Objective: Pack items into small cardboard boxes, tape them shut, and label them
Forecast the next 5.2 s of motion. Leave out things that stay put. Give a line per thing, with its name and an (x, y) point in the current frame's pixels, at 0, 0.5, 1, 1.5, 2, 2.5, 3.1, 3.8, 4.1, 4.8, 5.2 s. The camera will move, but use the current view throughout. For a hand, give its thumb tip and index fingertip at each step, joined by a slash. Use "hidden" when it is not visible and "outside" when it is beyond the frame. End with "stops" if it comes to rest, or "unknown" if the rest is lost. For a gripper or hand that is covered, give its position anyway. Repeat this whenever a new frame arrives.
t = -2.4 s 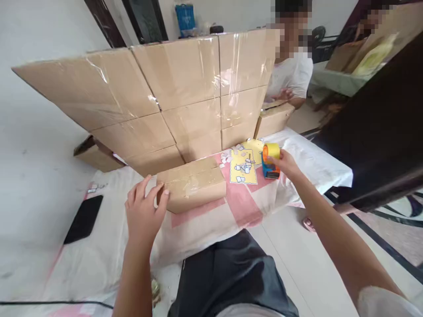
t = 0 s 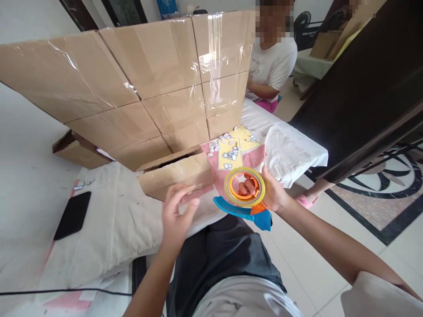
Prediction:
tape dispenser with yellow roll: (245, 197) (243, 204) (255, 172) (265, 148) stops
small cardboard box: (174, 174) (174, 174) (174, 174) (174, 174) (174, 174) (174, 174) (184, 169) (183, 170) (183, 170) (173, 176) (171, 176)
strip of clear tape: (198, 192) (213, 177) (209, 189) (198, 196) (183, 194) (180, 185) (167, 157) (180, 164) (180, 161) (186, 166) (186, 166)
left hand: (197, 196)/(196, 186) (222, 185)/(212, 166) (210, 192)/(206, 181) (201, 205)/(195, 186) (191, 204)/(182, 186) (188, 202)/(179, 184) (156, 180)/(159, 153) (180, 183)/(170, 160) (185, 181)/(183, 166) (184, 185)/(187, 174) (182, 187)/(185, 175)
right hand: (264, 163)/(255, 193) (242, 187)/(234, 183) unknown

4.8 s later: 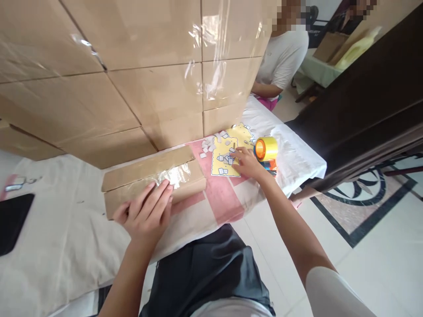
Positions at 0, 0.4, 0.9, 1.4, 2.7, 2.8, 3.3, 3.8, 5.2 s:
small white label sticker: hidden (231, 156) (197, 173) (197, 172) (200, 177) stops
left hand: (168, 199)/(173, 187) (165, 201)/(170, 189) (158, 204)/(162, 192) (158, 203)/(162, 193) (155, 213)/(162, 199) (155, 213)/(162, 200) (153, 210)/(162, 193) (155, 210)/(161, 195) (158, 204)/(163, 191)
right hand: (234, 163)/(230, 157) (229, 158)/(228, 159) (196, 175)/(198, 173) (202, 184)/(193, 175) (202, 179)/(197, 178) (203, 180)/(196, 178) (206, 179)/(197, 176) (205, 185)/(197, 186) (199, 180)/(197, 179)

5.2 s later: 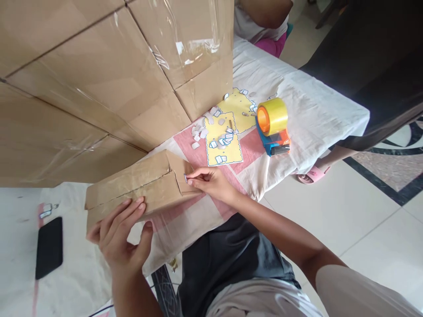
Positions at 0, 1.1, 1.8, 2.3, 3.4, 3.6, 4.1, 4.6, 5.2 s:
small cardboard box: (140, 191) hidden (272, 35) (252, 23) hidden hidden (219, 29) stops
small cardboard box with torn flap: hidden (5, 178) (5, 178) (5, 178) outside outside (26, 278) (93, 229) (92, 232)
left hand: (149, 218)/(147, 206) (185, 227)/(189, 218) (196, 217)/(200, 206) (192, 217)/(199, 210) outside outside outside/(3, 263) (82, 236)/(66, 222) (35, 242)/(59, 237)
right hand: (186, 183)/(186, 180) (348, 117)/outside (273, 67)/(309, 26) (276, 16)/(282, 12) unknown

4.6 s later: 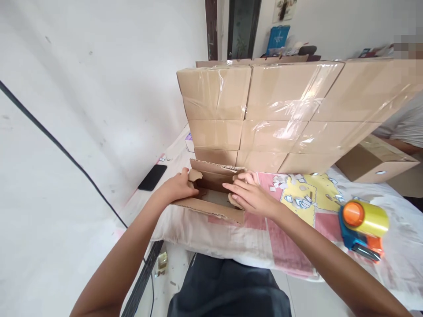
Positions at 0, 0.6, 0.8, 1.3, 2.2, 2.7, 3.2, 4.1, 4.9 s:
small cardboard box with torn flap: (213, 191) (217, 192) (220, 191) (221, 188) (221, 192) stops
purple tissue pack: (190, 141) (190, 141) (190, 141) (190, 141) (177, 138) (134, 170) (192, 223) (198, 236) (242, 197)
left hand: (200, 189)/(191, 175) (188, 175)/(187, 180) (189, 180)/(188, 179) (195, 170)/(191, 181) (181, 139)/(177, 138) (139, 191)/(91, 174) (171, 245)/(154, 245) (181, 245)/(163, 205) (189, 247)/(171, 213)
right hand: (234, 196)/(223, 188) (259, 201)/(256, 201) (258, 201)/(254, 197) (254, 205)/(251, 192) (270, 193)/(265, 184) unknown

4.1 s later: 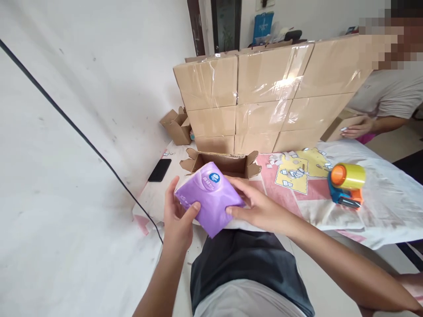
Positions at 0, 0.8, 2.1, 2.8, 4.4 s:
small cardboard box with torn flap: (221, 166) (221, 166) (227, 177) (228, 171) (230, 173)
purple tissue pack: (210, 197) (239, 160) (221, 178) (225, 173) hidden
left hand: (198, 198)/(178, 178) (204, 198)/(187, 176) (212, 200)/(217, 195) (208, 183)/(205, 170) (233, 186)/(235, 171)
right hand: (225, 209)/(218, 176) (236, 191)/(252, 129) (226, 179)/(222, 171) (261, 172)/(250, 160) (331, 180)/(340, 176)

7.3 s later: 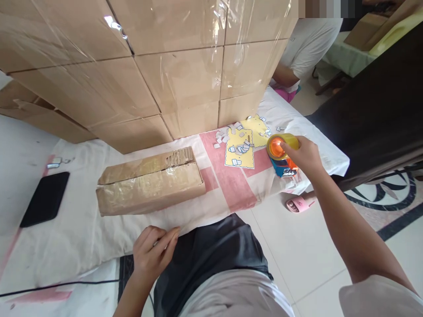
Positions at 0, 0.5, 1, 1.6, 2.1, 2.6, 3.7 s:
strip of clear tape: (182, 230) (181, 230) (183, 221) (165, 196) (154, 172) (154, 180) (154, 180)
left hand: (173, 231)/(179, 229) (170, 231)/(175, 228) (172, 223)/(179, 219) (153, 217)/(158, 217) (169, 201)/(170, 189) (179, 216)/(184, 221) (238, 174)/(236, 168)
right hand: (280, 144)/(288, 144) (286, 140)/(292, 140) (219, 189)/(218, 178) (153, 185)/(162, 194) (160, 164)/(162, 152) (257, 172)/(257, 173) (245, 171)/(242, 163)

